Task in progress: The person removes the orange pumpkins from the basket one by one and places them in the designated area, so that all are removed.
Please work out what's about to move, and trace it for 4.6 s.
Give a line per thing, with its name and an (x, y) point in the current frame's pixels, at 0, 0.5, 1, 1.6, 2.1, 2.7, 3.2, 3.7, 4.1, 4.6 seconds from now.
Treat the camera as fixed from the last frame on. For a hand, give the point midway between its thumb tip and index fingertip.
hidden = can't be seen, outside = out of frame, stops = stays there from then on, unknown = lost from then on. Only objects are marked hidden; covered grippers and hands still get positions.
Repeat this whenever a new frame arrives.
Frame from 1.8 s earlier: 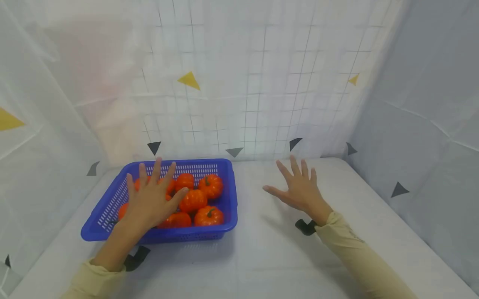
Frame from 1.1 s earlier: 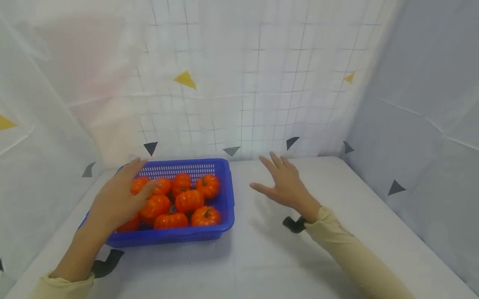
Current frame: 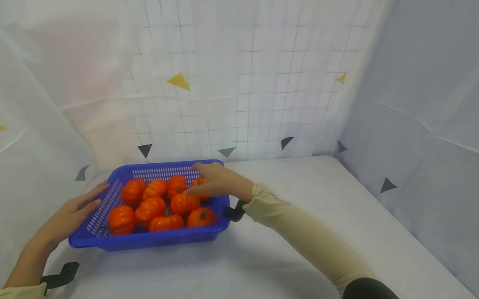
small orange pumpkin: (185, 203) (185, 203) (184, 203) (183, 202) (185, 195) (197, 187) (213, 172) (225, 167) (232, 163) (240, 164)
right hand: (192, 180) (185, 197) (184, 205) (188, 203) (193, 195) (201, 183) (217, 172) (227, 166) (236, 163) (244, 165)

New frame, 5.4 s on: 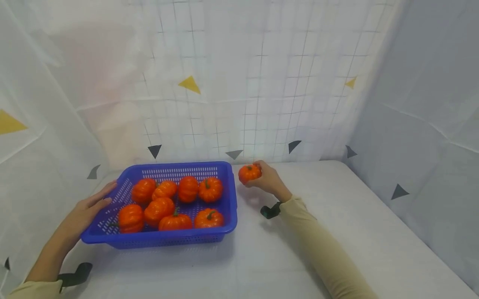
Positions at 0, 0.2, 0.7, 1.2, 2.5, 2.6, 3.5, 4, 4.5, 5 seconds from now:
small orange pumpkin: (210, 189) (210, 189) (210, 189) (210, 189) (210, 189) (210, 189) (208, 192) (208, 191) (207, 187) (208, 179)
right hand: (254, 175) (254, 176) (255, 180) (255, 181) (208, 175) (207, 176) (209, 194) (210, 195) (207, 189) (209, 180)

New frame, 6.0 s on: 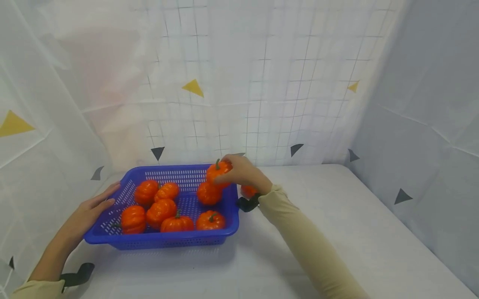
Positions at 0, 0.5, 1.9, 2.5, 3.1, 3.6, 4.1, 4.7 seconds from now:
small orange pumpkin: (220, 174) (230, 172) (255, 167) (267, 168) (274, 172) (275, 178) (274, 181) (273, 183)
right hand: (221, 174) (232, 169) (259, 165) (271, 167) (278, 171) (281, 177) (280, 180) (278, 183)

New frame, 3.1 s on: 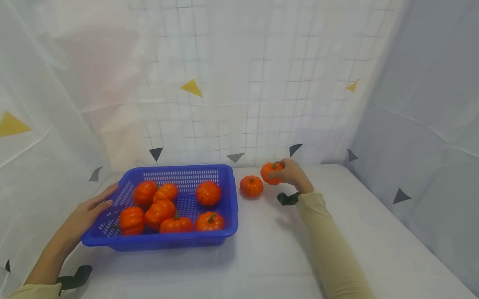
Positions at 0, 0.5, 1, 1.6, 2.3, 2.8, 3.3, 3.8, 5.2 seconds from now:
small orange pumpkin: (273, 173) (275, 178) (274, 182) stops
right hand: (277, 172) (280, 177) (279, 180) (277, 183) (276, 175) (268, 165) (247, 161) (225, 161) (204, 183)

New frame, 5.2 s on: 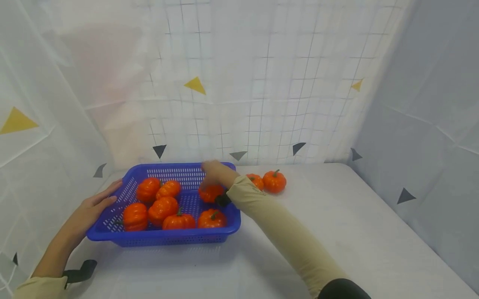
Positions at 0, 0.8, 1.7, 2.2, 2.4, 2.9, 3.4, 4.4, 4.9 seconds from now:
small orange pumpkin: (211, 192) (212, 193) (210, 185) (214, 179) (216, 177) (223, 173) (230, 172) (248, 165) (262, 161)
right hand: (207, 181) (211, 190) (211, 187) (213, 182) (216, 179) (225, 174) (232, 170) (252, 165) (266, 161)

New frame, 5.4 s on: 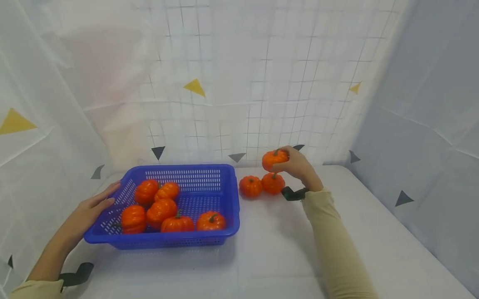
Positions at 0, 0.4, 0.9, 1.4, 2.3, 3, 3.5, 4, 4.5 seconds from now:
small orange pumpkin: (275, 161) (285, 163) (293, 167) (297, 173) (295, 181) stops
right hand: (280, 161) (291, 162) (300, 165) (303, 173) (301, 181) (301, 166) (277, 155) (226, 179) (204, 205)

